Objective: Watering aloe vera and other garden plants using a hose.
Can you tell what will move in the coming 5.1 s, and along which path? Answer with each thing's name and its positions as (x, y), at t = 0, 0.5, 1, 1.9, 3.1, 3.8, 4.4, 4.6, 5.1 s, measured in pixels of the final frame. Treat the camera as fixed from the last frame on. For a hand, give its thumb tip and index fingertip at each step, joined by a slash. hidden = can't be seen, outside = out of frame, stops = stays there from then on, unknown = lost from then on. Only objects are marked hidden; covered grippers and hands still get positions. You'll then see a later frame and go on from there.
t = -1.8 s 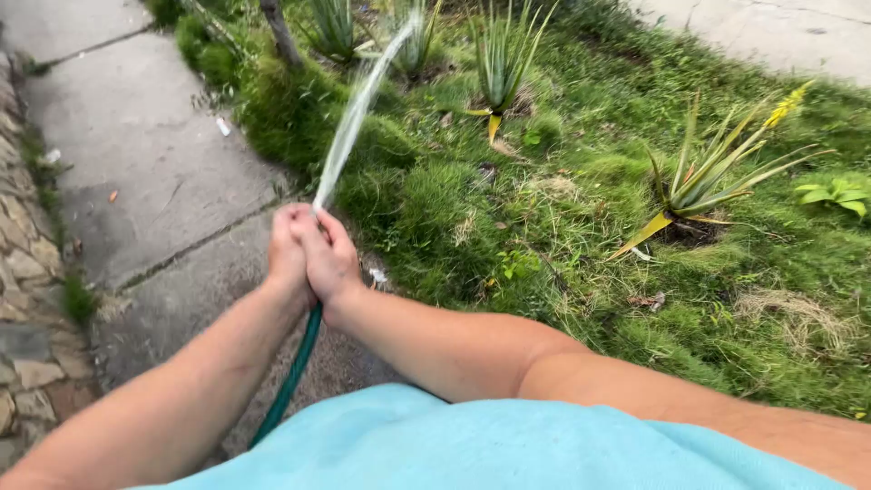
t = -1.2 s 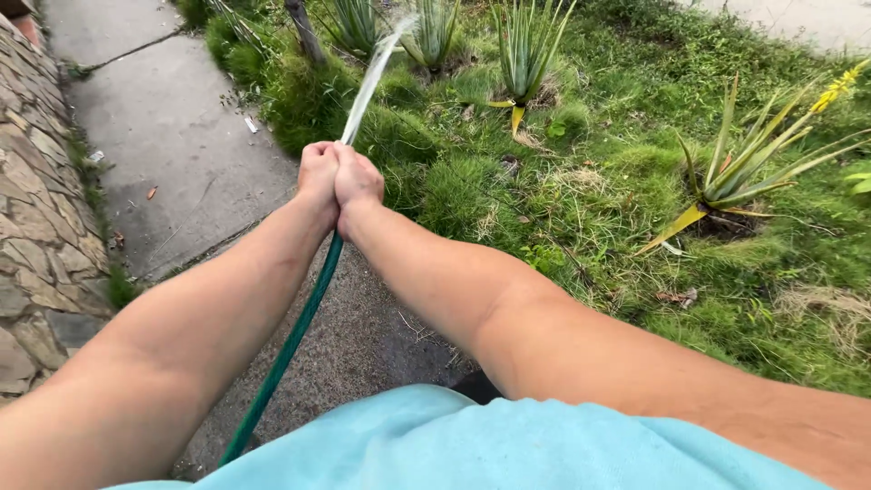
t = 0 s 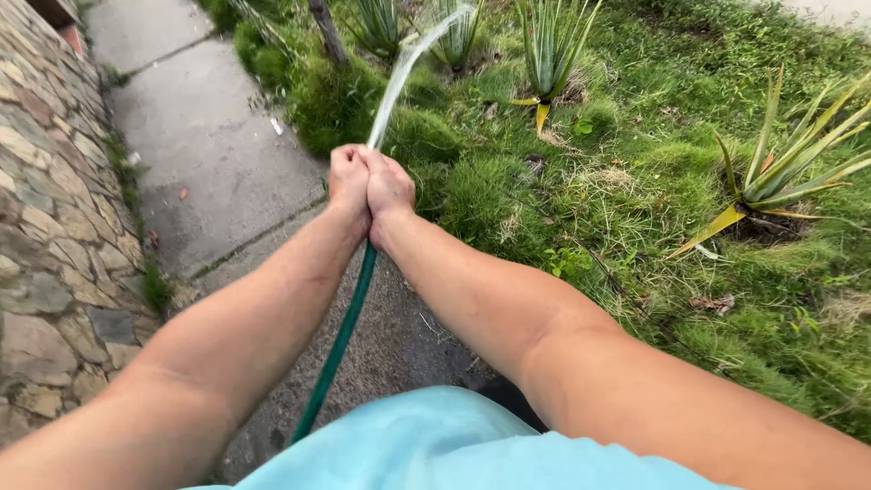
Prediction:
green garden hose: (343, 338) (342, 356) (350, 356) (322, 379) (324, 381) (321, 373) (324, 361) (321, 368) (326, 354)
left hand: (360, 152)/(362, 152) (363, 158)/(364, 155) (368, 161)/(368, 158) (356, 159)/(356, 155) (351, 158)/(351, 152) (347, 159)/(346, 155) (345, 151)/(342, 146) stops
right hand: (367, 148)/(361, 150) (363, 155)/(355, 155) (369, 158)/(363, 160) (360, 145)/(358, 143) (353, 153)/(352, 150) (350, 147)/(350, 146) (347, 143)/(346, 142) stops

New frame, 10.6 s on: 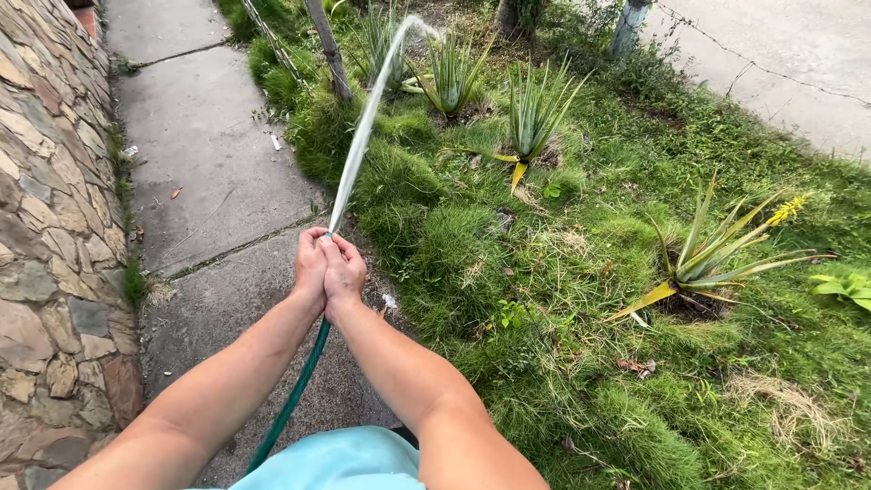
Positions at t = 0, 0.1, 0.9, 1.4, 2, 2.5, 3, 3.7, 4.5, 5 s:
green garden hose: (298, 389) (298, 390) (299, 390) (299, 390) (297, 391) (298, 392) (302, 390) (301, 388) (315, 383) (303, 381)
left hand: (326, 238)/(327, 232) (325, 239)/(327, 234) (327, 241)/(329, 235) (326, 241)/(329, 236) (328, 241)/(329, 235) (325, 244)/(326, 238) (321, 242)/(323, 238) (319, 247)/(322, 242) (317, 248)/(320, 243) (311, 247)/(314, 243)

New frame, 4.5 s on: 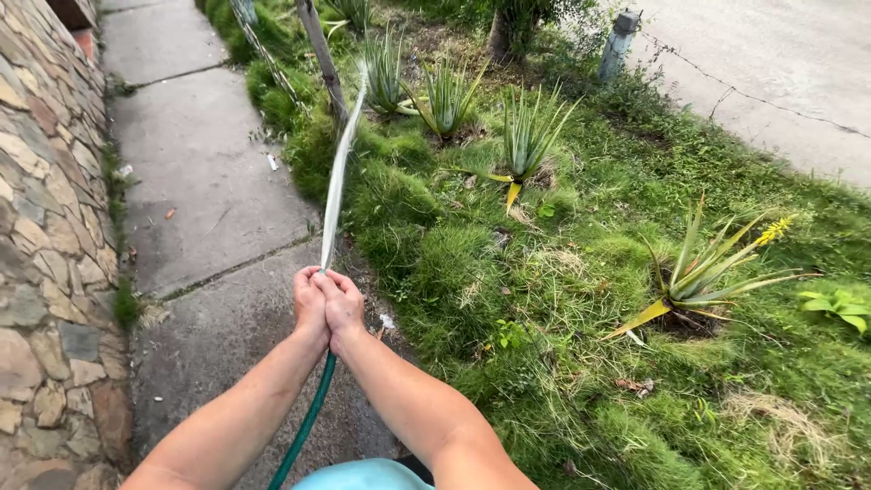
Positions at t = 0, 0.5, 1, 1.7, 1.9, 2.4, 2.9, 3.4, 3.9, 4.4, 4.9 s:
green garden hose: (312, 412) (300, 410) (298, 417) (292, 428) (293, 428) (292, 429) (307, 403) (297, 417) (295, 420) (286, 421) (282, 414)

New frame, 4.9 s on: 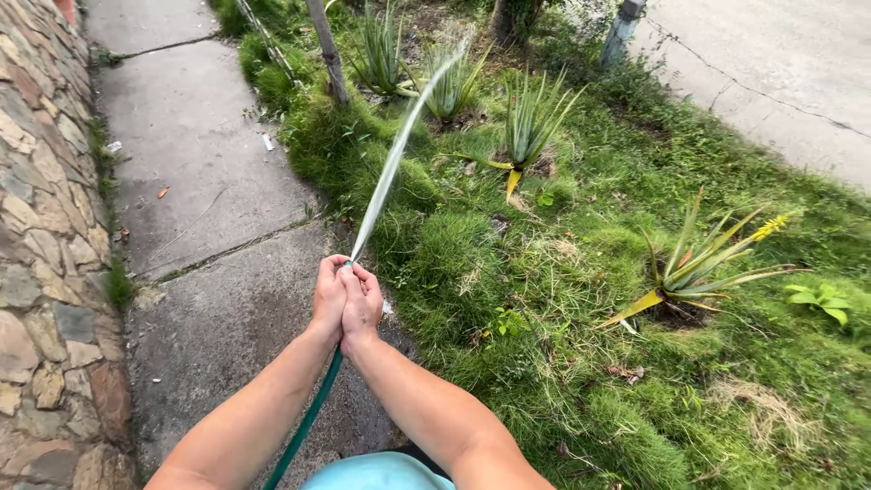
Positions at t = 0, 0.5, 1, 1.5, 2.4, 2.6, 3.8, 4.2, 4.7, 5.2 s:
green garden hose: (313, 410) (316, 405) (323, 418) (324, 422) (312, 412) (306, 412) (291, 429) (308, 415) (312, 399) (320, 383)
left hand: (345, 269)/(348, 263) (345, 270)/(348, 265) (337, 279)/(337, 273) (345, 278)/(346, 271) (343, 266)/(339, 255) (343, 260)/(340, 249) (353, 261)/(350, 250) (342, 254)/(339, 246) stops
right hand: (349, 272)/(349, 267) (347, 272)/(350, 268) (338, 281)/(341, 275) (347, 282)/(348, 275) (350, 277)/(346, 260) (351, 272)/(347, 253) (360, 273)/(357, 253) (351, 268)/(346, 248) stops

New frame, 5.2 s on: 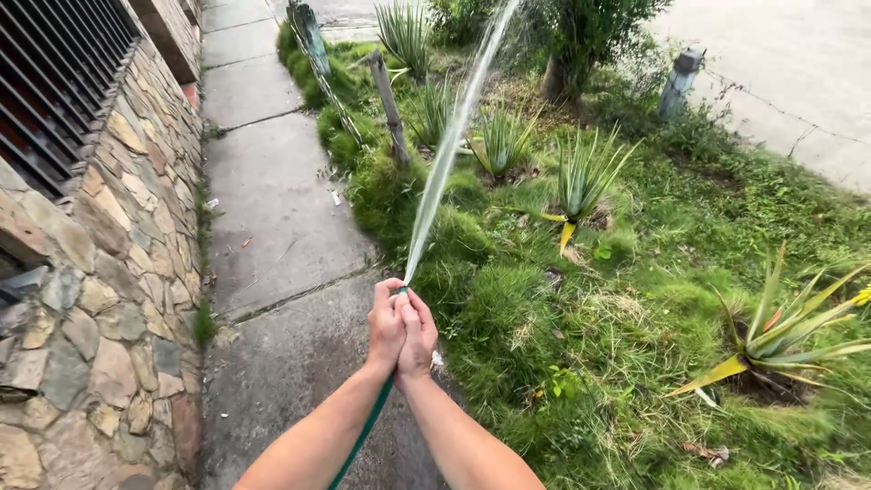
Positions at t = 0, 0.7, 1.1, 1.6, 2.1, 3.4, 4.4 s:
green garden hose: (367, 426) (369, 416) (370, 427) (349, 458) (363, 438) (359, 443) (390, 393)

